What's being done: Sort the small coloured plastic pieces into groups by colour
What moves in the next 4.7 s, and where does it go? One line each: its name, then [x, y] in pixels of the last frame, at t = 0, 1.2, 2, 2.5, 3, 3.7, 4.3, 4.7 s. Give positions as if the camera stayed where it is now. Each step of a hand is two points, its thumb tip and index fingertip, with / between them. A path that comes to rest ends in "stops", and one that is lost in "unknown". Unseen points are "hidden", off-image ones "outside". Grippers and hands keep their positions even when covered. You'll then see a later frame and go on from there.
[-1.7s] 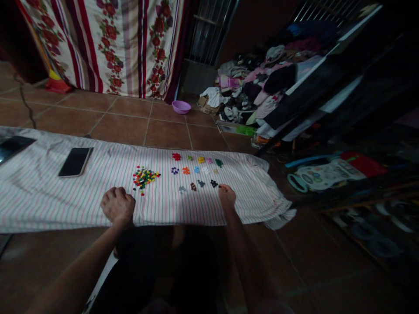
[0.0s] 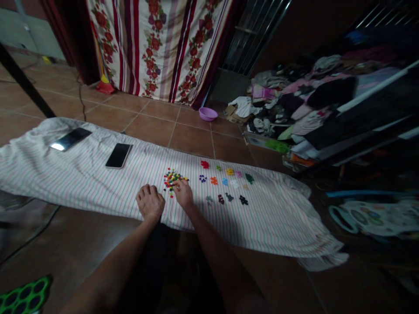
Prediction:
small black plastic piece: [173, 186] [243, 201] [244, 198] [245, 198] [245, 198] [245, 198] [245, 198] hidden
small brown plastic piece: hidden hidden hidden hidden hidden hidden [173, 180] [192, 190]
right hand: [175, 187]/[172, 184] [242, 203]/[242, 201] [247, 199]/[243, 196] [232, 189]/[228, 184] [180, 185]/[175, 181] [176, 183]/[174, 180] [174, 180]/[174, 180] [197, 195]/[195, 191]

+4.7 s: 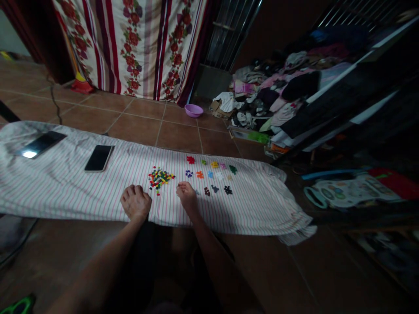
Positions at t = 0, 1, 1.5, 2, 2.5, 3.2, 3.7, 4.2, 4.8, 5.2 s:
small brown plastic piece: [178, 186] [207, 195] [206, 194] hidden hidden hidden hidden hidden hidden hidden
small brown plastic piece: hidden hidden hidden hidden hidden hidden hidden [158, 181] [173, 188] [209, 197]
right hand: [183, 190]/[181, 186] [211, 199]/[208, 195] [207, 200]/[204, 197] [207, 198]/[203, 195] [165, 181]/[161, 179] [163, 182]/[159, 181] [161, 182]/[158, 182] [160, 181]/[158, 182] [173, 191]/[172, 189] [211, 200]/[210, 196]

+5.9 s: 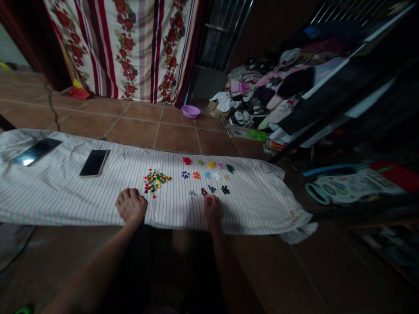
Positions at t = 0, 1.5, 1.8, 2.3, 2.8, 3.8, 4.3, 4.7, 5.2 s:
small dark brown plastic piece: hidden hidden hidden [163, 185] [164, 189] [175, 207] [207, 204] [212, 197] [211, 196]
right hand: [208, 198]/[206, 198] [167, 184]/[163, 177] [167, 185]/[164, 180] [165, 186]/[163, 184] [167, 191]/[164, 189] [176, 210]/[173, 208] [208, 206]/[206, 204] [213, 199]/[212, 197] [212, 199]/[211, 196]

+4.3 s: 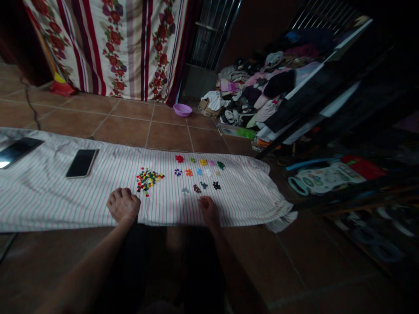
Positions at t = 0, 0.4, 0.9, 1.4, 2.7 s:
small dark brown plastic piece: [200, 200] [204, 192] [203, 192] [199, 191] [199, 191]
right hand: [200, 201]/[199, 199] [205, 194]/[204, 193] [204, 194]/[203, 192] [201, 194]/[202, 191] [203, 201]/[200, 195]

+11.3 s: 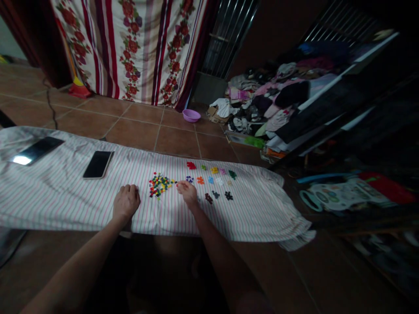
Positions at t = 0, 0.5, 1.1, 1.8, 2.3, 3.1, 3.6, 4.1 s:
small orange plastic piece: [177, 183] [197, 180] [205, 181] [200, 179] [199, 179] [198, 180] [203, 182] [203, 182]
right hand: [178, 183]/[178, 185] [197, 177]/[198, 179] [207, 183]/[203, 180] [196, 179]/[198, 176] [198, 179]/[198, 179] [198, 178]/[199, 179] [205, 179]/[203, 175] [209, 182]/[205, 180]

